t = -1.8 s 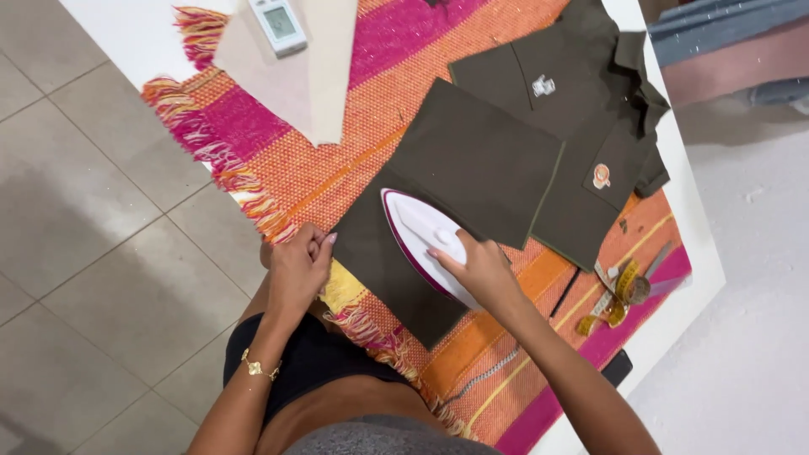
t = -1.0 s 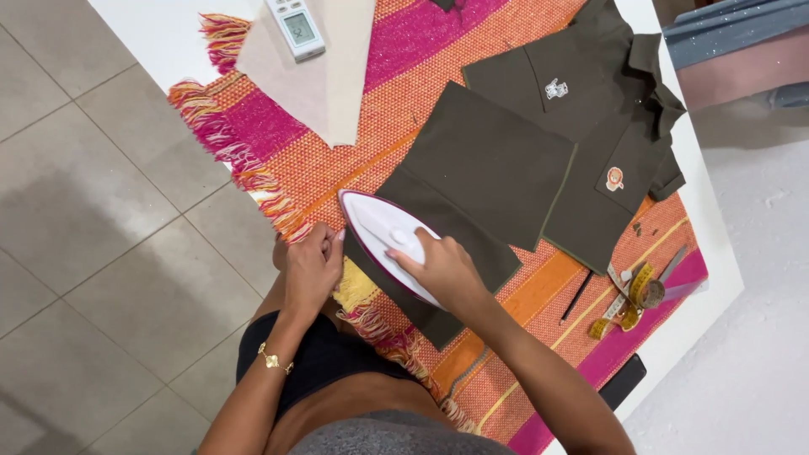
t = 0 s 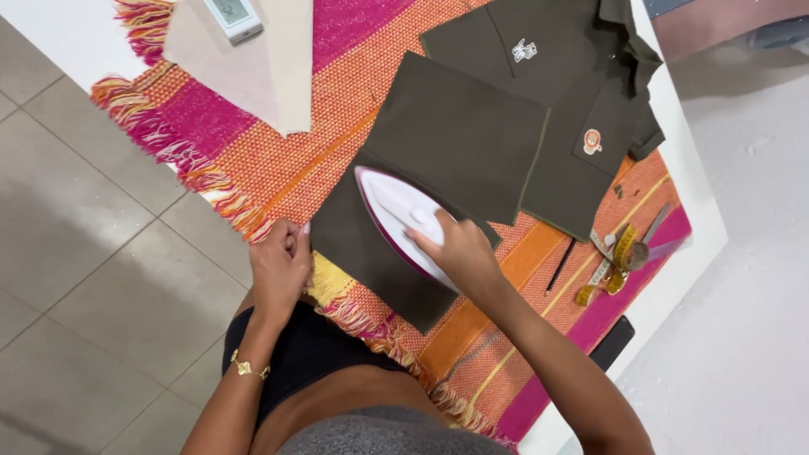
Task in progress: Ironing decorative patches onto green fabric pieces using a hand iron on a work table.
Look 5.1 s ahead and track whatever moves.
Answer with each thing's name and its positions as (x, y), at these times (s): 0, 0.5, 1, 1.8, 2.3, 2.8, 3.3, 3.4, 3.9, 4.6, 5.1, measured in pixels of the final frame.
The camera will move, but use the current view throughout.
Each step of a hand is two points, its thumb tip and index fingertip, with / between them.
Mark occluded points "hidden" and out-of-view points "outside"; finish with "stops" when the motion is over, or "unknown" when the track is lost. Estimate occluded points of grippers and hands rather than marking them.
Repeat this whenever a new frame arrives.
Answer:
white and magenta iron: (410, 224) (417, 226) (410, 220) (432, 239) (420, 312) (548, 390) (580, 385) (568, 387) (591, 407) stops
green fabric shorts panel: (427, 185) (427, 185) (427, 185) (427, 185) (427, 185) (427, 185) (435, 187) (431, 186) (437, 187) (543, 127) (482, 194)
left hand: (305, 231)/(306, 245) (308, 231)/(310, 247) (308, 232)/(310, 248) (306, 231)/(308, 249) (315, 232)/(313, 247) (370, 261)/(358, 288) (388, 266)/(373, 290) (381, 263)/(369, 277) (392, 234)/(383, 222) (409, 117)/(381, 35) (463, 120)/(465, 102)
right hand: (411, 237)/(437, 224) (410, 230)/(437, 221) (402, 226)/(430, 219) (436, 255)/(457, 243) (418, 334)/(435, 316) (558, 391)/(550, 412) (556, 391)/(567, 397) (539, 385)/(553, 392) (511, 416)/(526, 416) (677, 141)/(688, 117) (555, 243)/(554, 247)

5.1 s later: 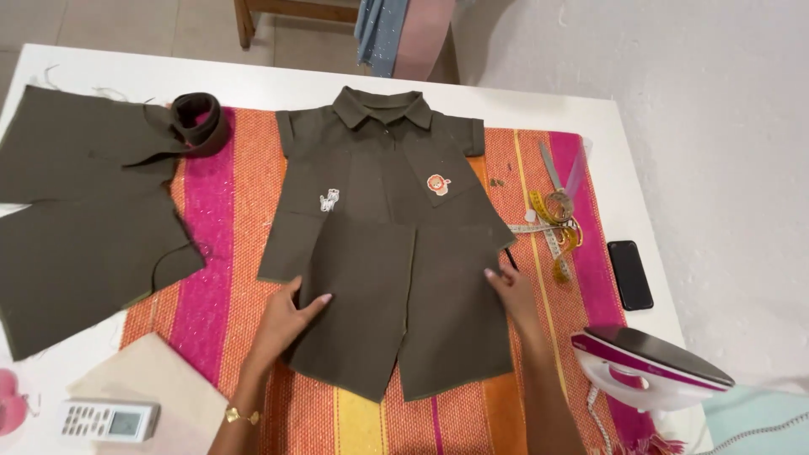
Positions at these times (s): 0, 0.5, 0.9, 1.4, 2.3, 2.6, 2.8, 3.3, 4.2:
green fabric shorts panel: (407, 301) (397, 225) (390, 221) (387, 224) (435, 357) stops
left hand: (331, 296)/(321, 280) (305, 216)/(302, 213) (304, 218)/(272, 203) (309, 235)/(277, 220) (342, 424)/(316, 426) (351, 427)/(341, 428) outside (442, 392)/(450, 384) (450, 399)/(460, 390)
right hand: (491, 270)/(499, 264) (475, 187)/(482, 180) (461, 205)/(494, 183) (463, 231)/(482, 220) (543, 336)/(554, 328) (516, 394)/(515, 397) outside (456, 405)/(464, 399) (466, 408)/(459, 394)

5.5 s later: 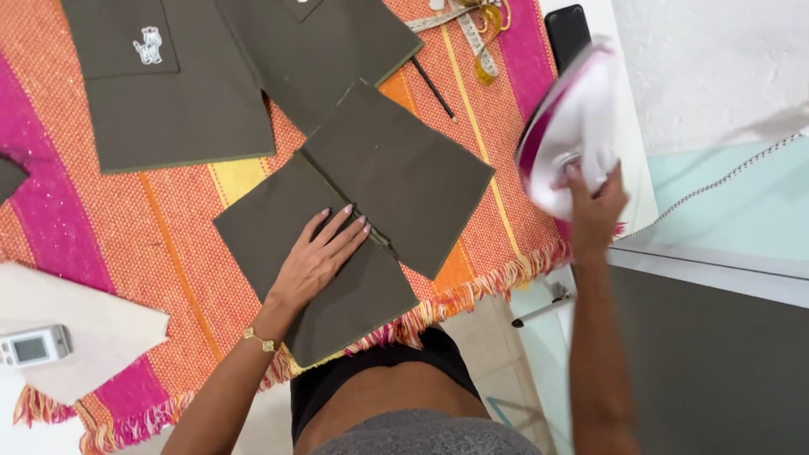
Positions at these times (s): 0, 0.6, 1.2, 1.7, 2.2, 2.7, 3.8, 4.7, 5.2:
white and magenta iron: (571, 133) (426, 273) (393, 258) (372, 241) (338, 212) (323, 203) (347, 214) stops
left hand: (350, 246)/(369, 227) (344, 239)/(363, 220) (324, 223)/(340, 196) (296, 197)/(313, 168) (261, 186)/(282, 157) (248, 188)/(257, 162) outside outside/(10, 385) outside/(22, 383)
right hand: (568, 163)/(582, 156) (428, 299)/(453, 285) (395, 274)/(418, 265) (373, 248)/(399, 239) (340, 222)/(370, 205) (322, 205)/(355, 187) (332, 193)/(365, 191) stops

